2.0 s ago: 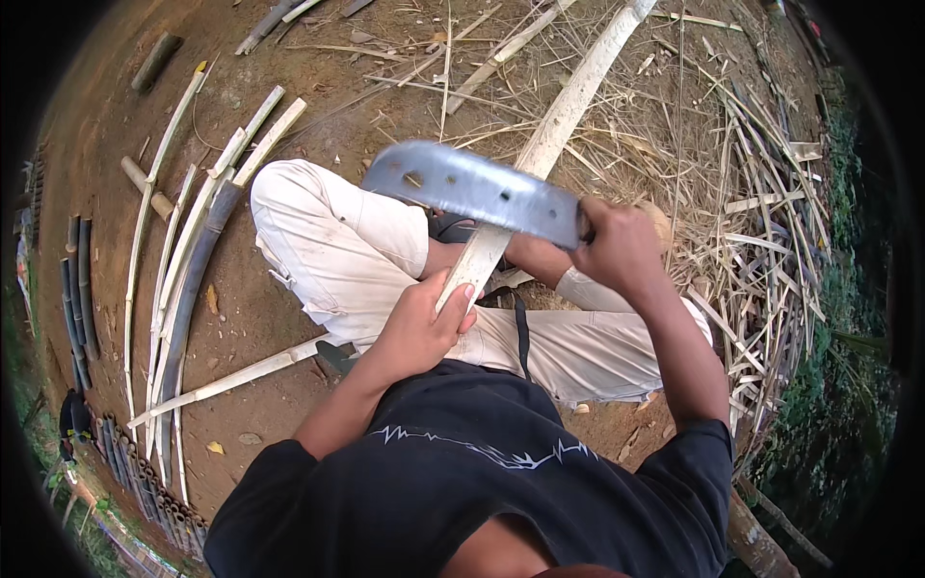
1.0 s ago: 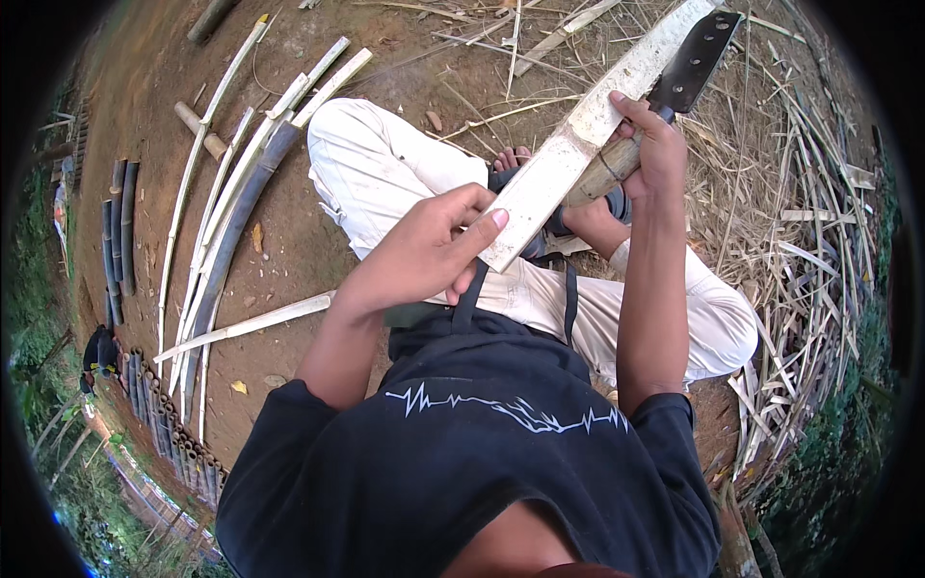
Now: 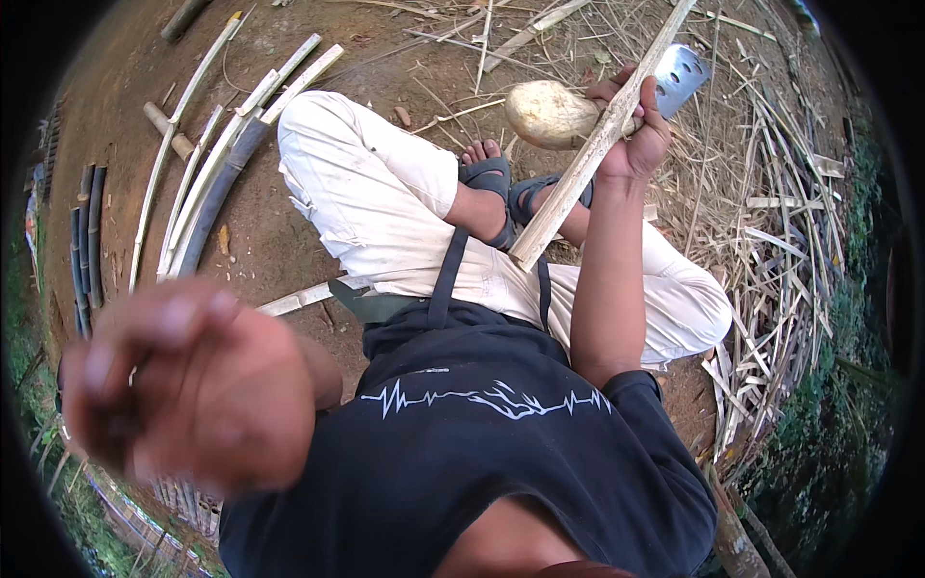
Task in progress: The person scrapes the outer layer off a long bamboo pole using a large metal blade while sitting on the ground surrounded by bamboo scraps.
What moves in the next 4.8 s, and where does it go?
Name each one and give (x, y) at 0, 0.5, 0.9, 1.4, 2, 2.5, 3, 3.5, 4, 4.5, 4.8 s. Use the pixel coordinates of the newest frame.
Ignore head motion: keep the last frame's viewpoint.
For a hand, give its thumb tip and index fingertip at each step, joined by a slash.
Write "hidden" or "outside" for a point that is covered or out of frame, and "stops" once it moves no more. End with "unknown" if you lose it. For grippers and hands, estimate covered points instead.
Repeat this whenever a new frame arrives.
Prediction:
machete with perforated blade and wooden handle: (650, 92) (631, 98) (624, 71) outside (842, 119) (745, 153) (789, 97) hidden hidden (759, 38) (758, 65)
long split bamboo strip: (610, 127) (657, 138) (636, 84) hidden (847, 127) (850, 180) hidden hidden hidden hidden hidden
left hand: (132, 477)/(76, 375) (241, 571)/(147, 556) (567, 224)/(558, 184) unknown
right hand: (654, 84)/(633, 69) (692, 77)/(676, 71) (681, 42)/(668, 45) (777, 16)/(746, 11) (818, 126)/(803, 87) (820, 164)/(807, 129) unknown

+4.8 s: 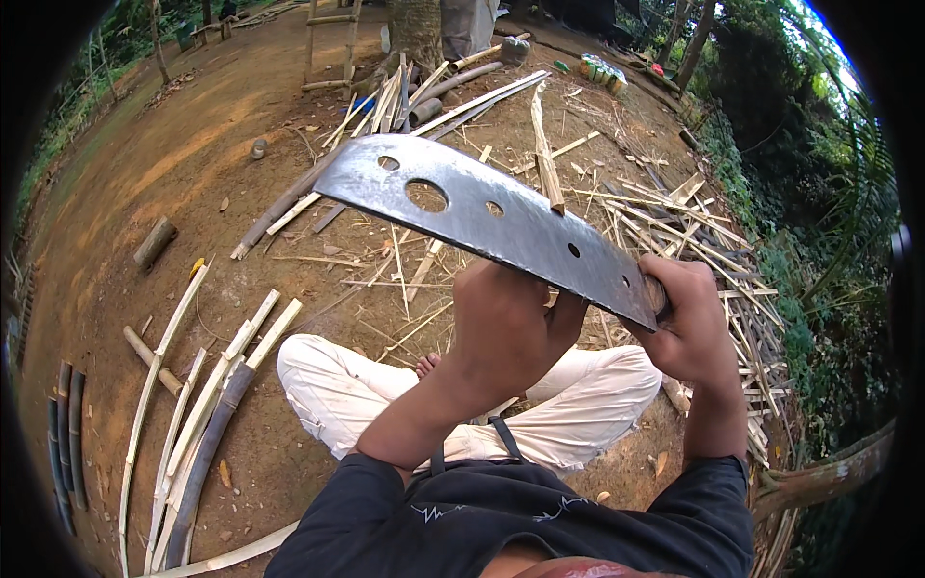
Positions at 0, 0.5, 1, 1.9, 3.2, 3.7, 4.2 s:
machete with perforated blade and wooden handle: (513, 234) (594, 193) (526, 225) (475, 328) (520, 261) (502, 353) (501, 308)
long split bamboo strip: (545, 156) (556, 210) (555, 192) (519, 230) (532, 248) (539, 240) (530, 237)
left hand: (574, 280)/(574, 251) (579, 260)/(562, 267) (571, 305)/(559, 297) (527, 336)/(519, 332) (542, 353)/(533, 340) (548, 359)/(544, 341) (543, 354)/(531, 350)
right hand: (621, 305)/(637, 282) (621, 289)/(637, 300) (593, 274)/(604, 272) (556, 334)/(553, 317) (562, 326)/(574, 327) (571, 332)/(582, 321) (572, 320)/(573, 305)

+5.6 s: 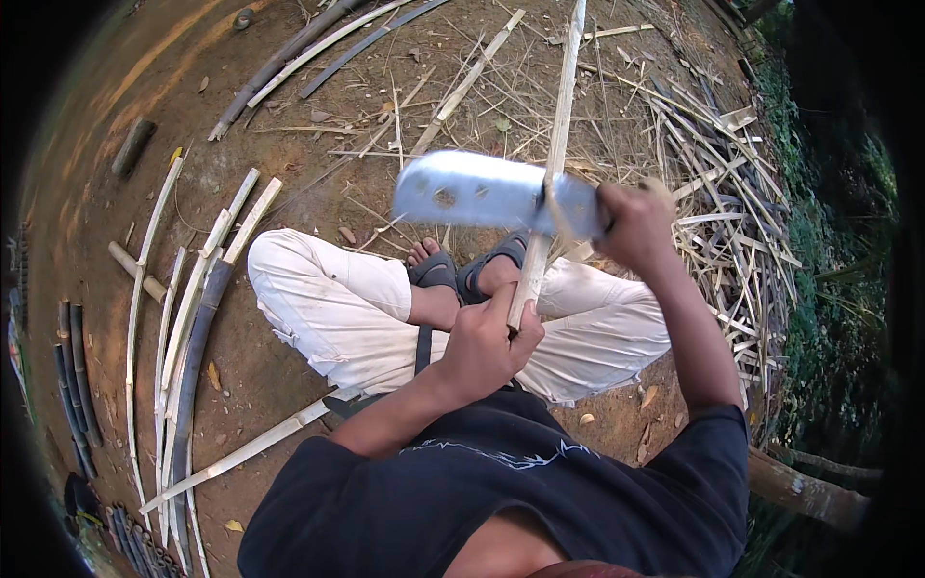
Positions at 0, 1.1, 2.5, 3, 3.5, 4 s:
machete with perforated blade and wooden handle: (528, 199) (487, 185) (474, 190) (475, 175) (501, 174) (487, 168)
long split bamboo strip: (558, 152) (491, 138) (503, 140) (497, 140) (503, 146) (488, 146)
left hand: (534, 300)/(523, 279) (431, 307)/(434, 310) (424, 339)/(425, 340) (424, 236)/(455, 263) (456, 281)/(457, 299) (435, 309)/(433, 326)
right hand: (594, 215)/(603, 209) (533, 198)/(537, 188) (467, 228)/(477, 240) (461, 224)/(467, 232) (542, 189)/(544, 187) (526, 191)/(529, 187)

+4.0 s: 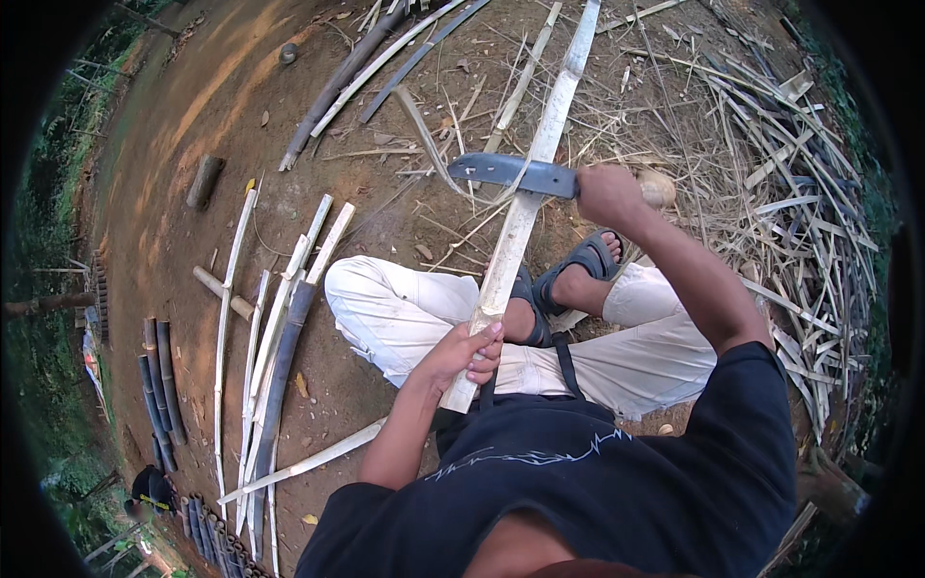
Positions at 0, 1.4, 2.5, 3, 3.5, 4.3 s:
machete with perforated blade and wooden handle: (546, 178) (582, 111) (550, 150) (523, 220) (530, 209) (543, 172)
long split bamboo strip: (538, 159) (515, 203) (515, 211) (515, 200) (509, 194) (501, 202)
left hand: (500, 328)/(499, 344) (426, 436)/(428, 460) (446, 426)/(442, 452) (441, 430)/(438, 454) (421, 447)/(412, 468) (462, 263)/(440, 274)
right hand: (588, 198)/(591, 193) (612, 134)/(615, 135) (586, 171)/(590, 169) (565, 211)/(565, 201) (575, 204)/(571, 191) (571, 209)/(576, 193)

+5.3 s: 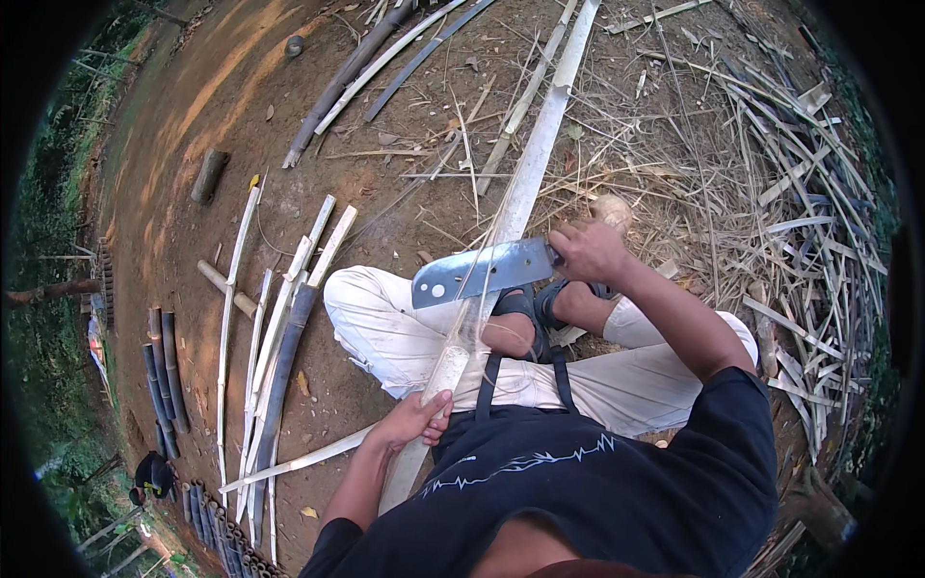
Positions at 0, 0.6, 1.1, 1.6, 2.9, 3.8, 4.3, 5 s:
machete with perforated blade and wooden handle: (513, 264) (566, 149) (556, 135) (496, 232) (529, 159) (526, 207) (531, 206) (546, 181)
long split bamboo strip: (504, 231) (503, 226) (501, 218) (496, 213) (480, 229) (473, 249) (489, 266) (483, 263)
left hand: (452, 394)/(443, 417) (424, 436)/(416, 452) (424, 437)/(417, 450) (422, 446)/(417, 460) (376, 459)/(361, 466) (433, 332)/(445, 373) (444, 367)/(456, 406) (402, 431)/(409, 462)
right hand: (557, 253)/(566, 236) (593, 177)/(604, 175) (583, 163)/(594, 161) (538, 251)/(549, 237) (556, 189)/(560, 188) (573, 221)/(575, 215) (572, 221)/(576, 214) (586, 202)/(588, 200)

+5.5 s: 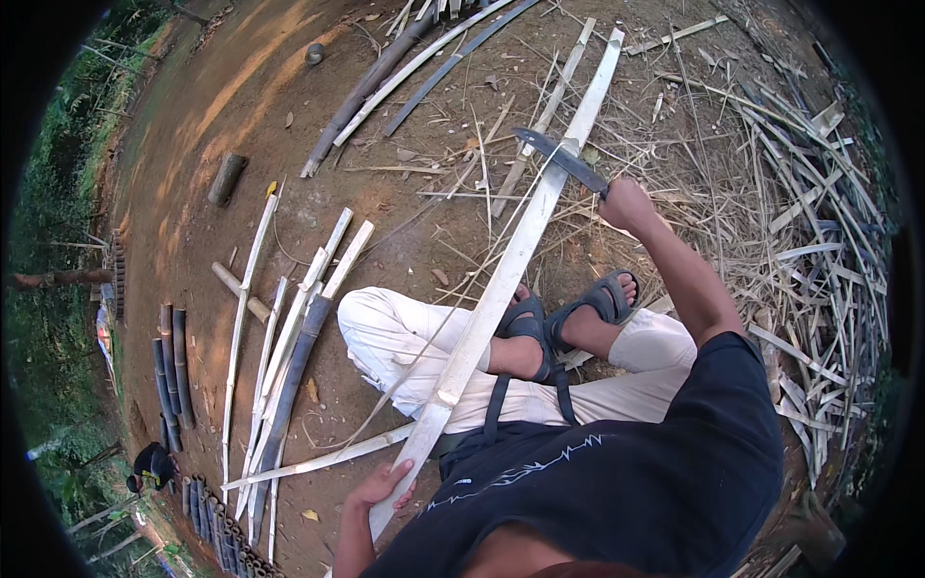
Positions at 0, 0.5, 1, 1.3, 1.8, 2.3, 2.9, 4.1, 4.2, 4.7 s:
machete with perforated blade and wooden handle: (578, 169) (580, 167) (656, 142) (635, 191) (590, 294) (515, 342) hidden (713, 569) (725, 541) hidden
long split bamboo strip: (496, 296) (482, 305) (464, 316) (466, 302) (453, 351) (448, 363) (447, 363) (507, 246) (472, 294) (482, 332)
long thin bamboo shaving: (441, 325) (441, 325) (486, 284) (525, 307) (477, 380) (470, 408) (824, 407) hidden hidden hidden
left hand: (413, 458)/(413, 483) (403, 452)/(400, 477) (367, 484)/(369, 504) (397, 446)/(390, 468) (413, 430)/(409, 454) (426, 408)/(426, 437) (434, 398)/(435, 423) (439, 249)/(417, 237) (366, 338)/(338, 332) (404, 469)/(386, 450)
right hand: (608, 200)/(614, 203) (603, 200)/(611, 202) (656, 164)/(660, 172) (624, 216)/(631, 235) (580, 348)/(586, 334) (542, 417)/(542, 390) (878, 268)/(873, 272) (641, 462)/(636, 468) (645, 443)/(642, 446) (679, 436)/(673, 434)

